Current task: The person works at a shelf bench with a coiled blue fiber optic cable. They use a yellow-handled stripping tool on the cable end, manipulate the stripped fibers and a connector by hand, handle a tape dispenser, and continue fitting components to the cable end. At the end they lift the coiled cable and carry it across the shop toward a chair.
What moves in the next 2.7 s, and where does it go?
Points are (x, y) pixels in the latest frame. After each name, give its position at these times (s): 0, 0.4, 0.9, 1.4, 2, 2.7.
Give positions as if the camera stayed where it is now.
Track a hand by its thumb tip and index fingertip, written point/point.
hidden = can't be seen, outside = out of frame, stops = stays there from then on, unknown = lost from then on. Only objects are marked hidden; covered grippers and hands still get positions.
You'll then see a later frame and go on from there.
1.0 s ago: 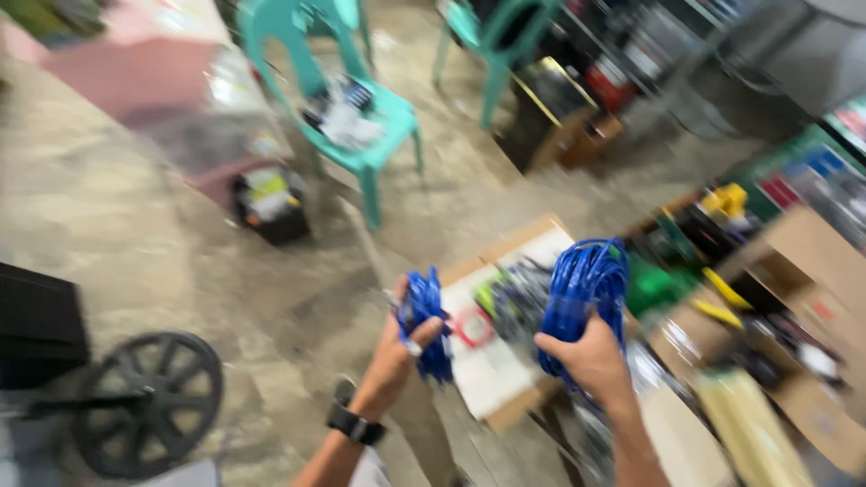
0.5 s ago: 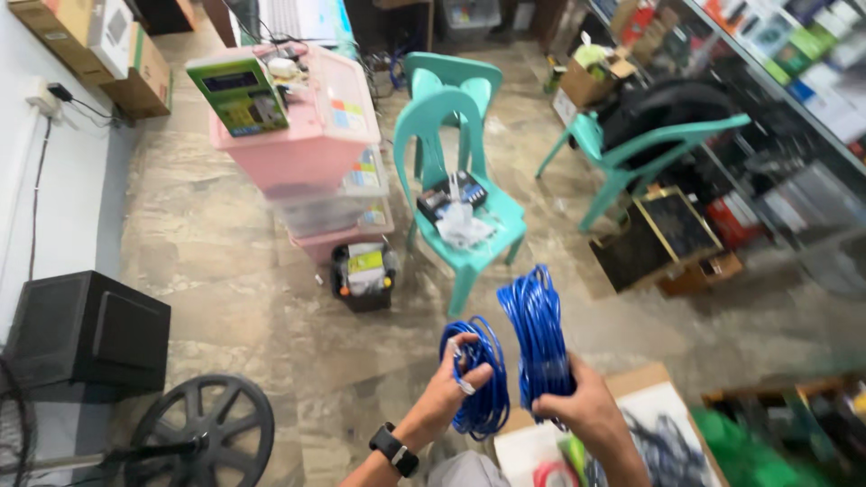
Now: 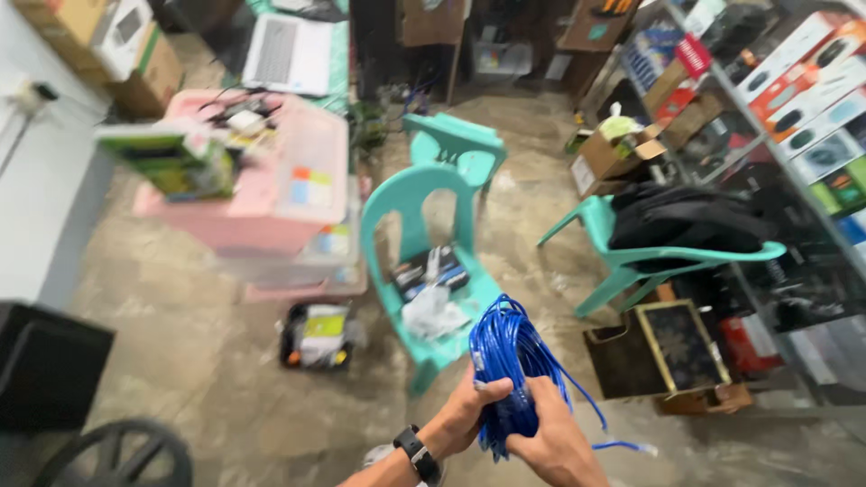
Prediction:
small coil of blue cable: (487, 372) (556, 246) (573, 163) (537, 125) (467, 94) hidden
large coil of blue cable: (514, 368) (581, 250) (591, 161) (569, 103) (473, 70) (455, 117)
left hand: (508, 383)/(505, 343) (576, 263)/(562, 239) (621, 171)/(586, 149) (593, 134)/(553, 115) (510, 83)/(450, 84) (468, 108)/(445, 118)
right hand: (510, 442)/(515, 384) (571, 309)/(587, 268) (614, 188)/(607, 183) (577, 111)/(566, 108) (485, 79)/(461, 74) (474, 108)/(443, 116)

